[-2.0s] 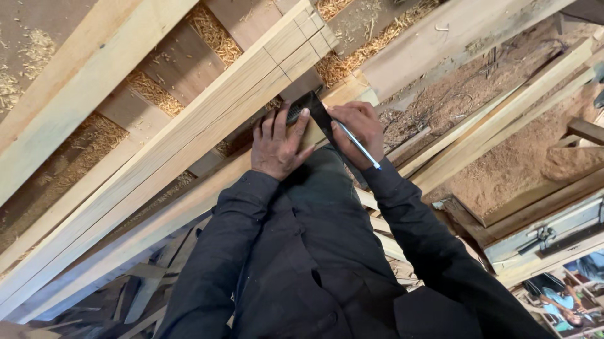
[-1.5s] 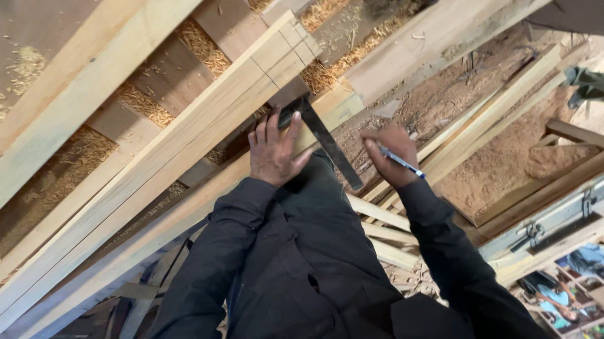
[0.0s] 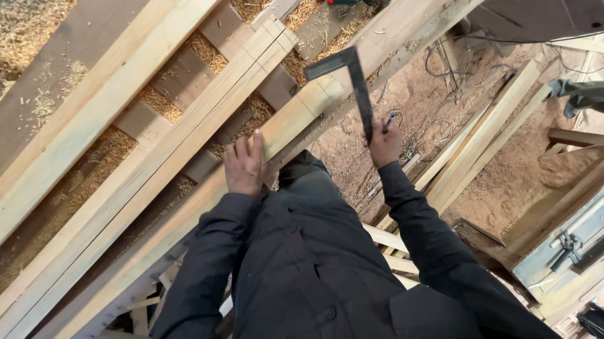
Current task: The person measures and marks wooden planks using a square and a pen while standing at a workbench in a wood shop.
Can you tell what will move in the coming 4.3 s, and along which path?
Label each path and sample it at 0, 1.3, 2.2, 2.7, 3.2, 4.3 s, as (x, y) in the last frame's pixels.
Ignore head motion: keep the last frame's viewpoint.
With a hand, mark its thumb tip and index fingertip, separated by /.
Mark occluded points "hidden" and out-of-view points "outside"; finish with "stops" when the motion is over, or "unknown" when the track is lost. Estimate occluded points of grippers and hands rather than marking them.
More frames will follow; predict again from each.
black metal try square: (358, 83) (315, 112) (326, 93) (323, 90) (332, 99) (390, 136)
blue and white pen: (388, 123) (366, 110) (357, 95) (350, 96) (366, 109) (391, 171)
pale wooden plank with knots: (203, 200) (209, 183) (209, 183) (209, 183) (209, 183) (119, 218)
left hand: (268, 161)/(255, 131) (293, 123)/(289, 94) (309, 105)/(301, 79) (305, 105)/(301, 78) (308, 105)/(305, 78) (116, 248)/(90, 257)
right hand: (375, 118)/(372, 126) (356, 96)/(345, 98) (341, 82)/(335, 71) (334, 84)/(328, 74) (353, 113)/(355, 116) (379, 161)/(365, 165)

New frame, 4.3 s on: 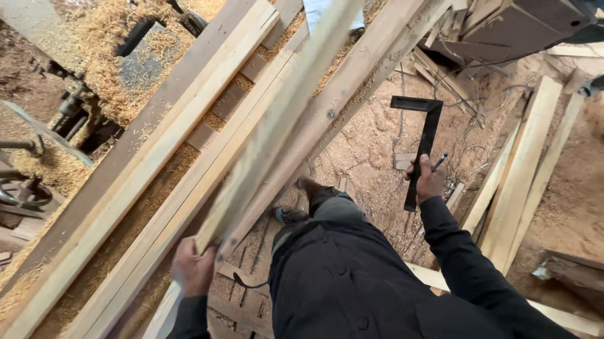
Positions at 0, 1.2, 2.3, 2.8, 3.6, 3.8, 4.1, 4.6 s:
black metal try square: (429, 132) (428, 141) (415, 121) (432, 170) (352, 147) (348, 134) (362, 114) (368, 96)
blue and white pen: (439, 163) (443, 166) (428, 146) (440, 201) (383, 168) (396, 149) (387, 135) (404, 123)
pale wooden plank with knots: (217, 221) (210, 253) (223, 193) (229, 168) (257, 177) (257, 177) (257, 177) (263, 182)
left hand: (216, 242)/(198, 250) (175, 286)/(192, 270) (296, 148)/(288, 126) (330, 84)/(325, 56) (333, 151)/(331, 139) (331, 155)/(331, 150) (349, 155)/(353, 131) (304, 152)/(286, 126)
right hand: (425, 156)/(413, 163) (428, 163)/(420, 169) (414, 141)/(405, 149) (427, 191)/(415, 199) (376, 159)/(378, 166) (384, 135)/(380, 134) (369, 136)/(366, 146) (390, 130)/(387, 129)

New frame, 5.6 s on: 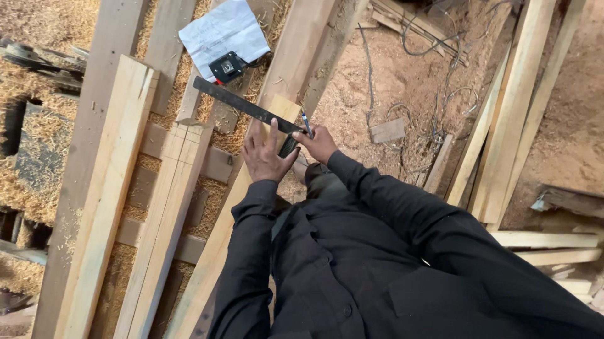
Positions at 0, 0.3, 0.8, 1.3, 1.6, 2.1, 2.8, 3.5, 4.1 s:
black metal try square: (260, 113) (257, 111) (259, 112) (255, 111) (255, 109) (252, 121) (250, 115) (247, 115) (297, 89)
blue and white pen: (307, 124) (349, 128) (327, 136) (312, 117) (320, 122) (312, 139) (323, 133) (313, 131) (343, 115)
pale wooden plank with knots: (225, 228) (225, 228) (225, 228) (225, 228) (225, 228) (225, 228) (225, 228) (225, 228) (203, 237)
left hand: (296, 151)/(274, 120) (297, 152)/(274, 120) (299, 151)/(277, 118) (296, 152)/(275, 119) (296, 151)/(276, 119) (291, 160)/(270, 129) (291, 158)/(269, 125) (287, 158)/(267, 125) (258, 173)/(233, 158)
right hand: (297, 134)/(297, 133) (341, 118)/(330, 129) (317, 135)/(308, 126) (289, 114)/(286, 112) (304, 126)/(305, 124) (299, 137)/(298, 147) (314, 123)/(309, 135) (299, 136)/(308, 132) (324, 115)/(324, 123)

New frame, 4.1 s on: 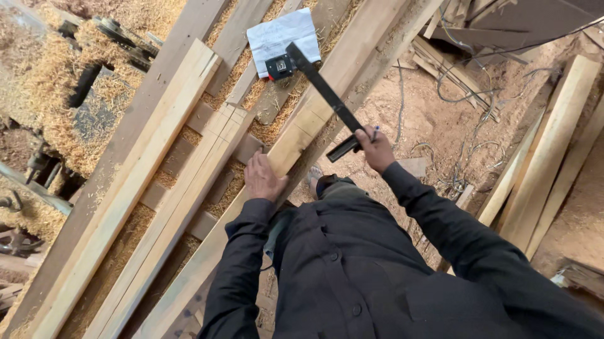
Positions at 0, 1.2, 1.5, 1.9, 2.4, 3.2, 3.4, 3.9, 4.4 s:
black metal try square: (336, 104) (273, 108) (271, 105) (275, 108) (281, 100) (280, 97) (281, 97) (297, 98) (354, 24)
blue and white pen: (375, 134) (321, 121) (342, 115) (365, 130) (370, 153) (335, 124) (352, 123) (341, 108) (387, 38)
pale wooden plank with knots: (229, 222) (229, 227) (229, 227) (229, 227) (229, 227) (229, 227) (229, 227) (229, 227) (208, 272)
left hand: (285, 175)/(265, 157) (303, 148)/(293, 121) (303, 147)/(294, 122) (305, 148)/(296, 122) (311, 142)/(302, 117) (314, 140)/(304, 115) (313, 140)/(303, 116) (299, 158)/(269, 133) (234, 255)/(205, 254)
right hand: (357, 132)/(355, 139) (312, 123)/(309, 132) (325, 106)/(321, 113) (350, 131)/(349, 132) (356, 150)/(351, 148) (321, 123)/(313, 113) (339, 132)/(347, 133) (326, 110)/(324, 115) (366, 46)/(367, 54)

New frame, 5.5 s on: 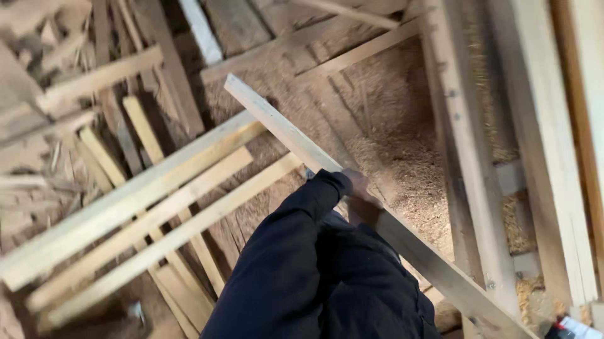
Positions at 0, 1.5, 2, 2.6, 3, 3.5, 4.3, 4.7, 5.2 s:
pale yellow wooden plank: (562, 160) (562, 160) (562, 160) (529, 214) (524, 222) (519, 219) (507, 199) (488, 214) (510, 214)
pale wooden plank with grey streak: (576, 157) (576, 157) (576, 157) (576, 157) (576, 157) (573, 231) outside stops
left hand: (377, 205)/(358, 188) (421, 212)/(419, 201) (521, 274)/(567, 259) (515, 272)/(575, 273) (490, 286)/(542, 287) (510, 281)/(540, 268) (494, 275)/(525, 263) (487, 282)/(507, 281) (504, 279)/(538, 277)
right hand: (511, 301)/(509, 319) outside outside outside outside outside outside outside outside

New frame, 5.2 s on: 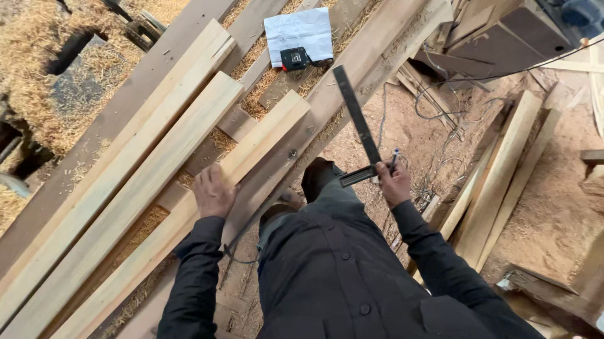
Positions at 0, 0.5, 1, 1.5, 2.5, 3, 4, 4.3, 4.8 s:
black metal try square: (362, 129) (313, 139) (312, 118) (310, 107) (304, 117) (306, 125) (311, 126) stops
blue and white pen: (394, 161) (348, 162) (376, 143) (352, 140) (344, 148) (352, 164) (350, 165) (356, 164) (359, 164)
pale yellow wooden plank: (179, 221) (228, 230) (228, 230) (228, 230) (228, 230) (235, 228) (237, 223) stops
left hand: (240, 189)/(217, 166) (299, 189)/(276, 160) (332, 173)/(323, 139) (333, 166)/(326, 133) (320, 174)/(315, 142) (329, 180)/(321, 150) (331, 183)/(327, 153) stops
right hand: (381, 163)/(384, 167) (338, 168)/(339, 172) (363, 145)/(360, 149) (345, 136)/(340, 125) (333, 144)/(328, 134) (342, 158)/(338, 144) (341, 158)/(333, 145) (344, 158)/(336, 146) (346, 158)/(339, 148)

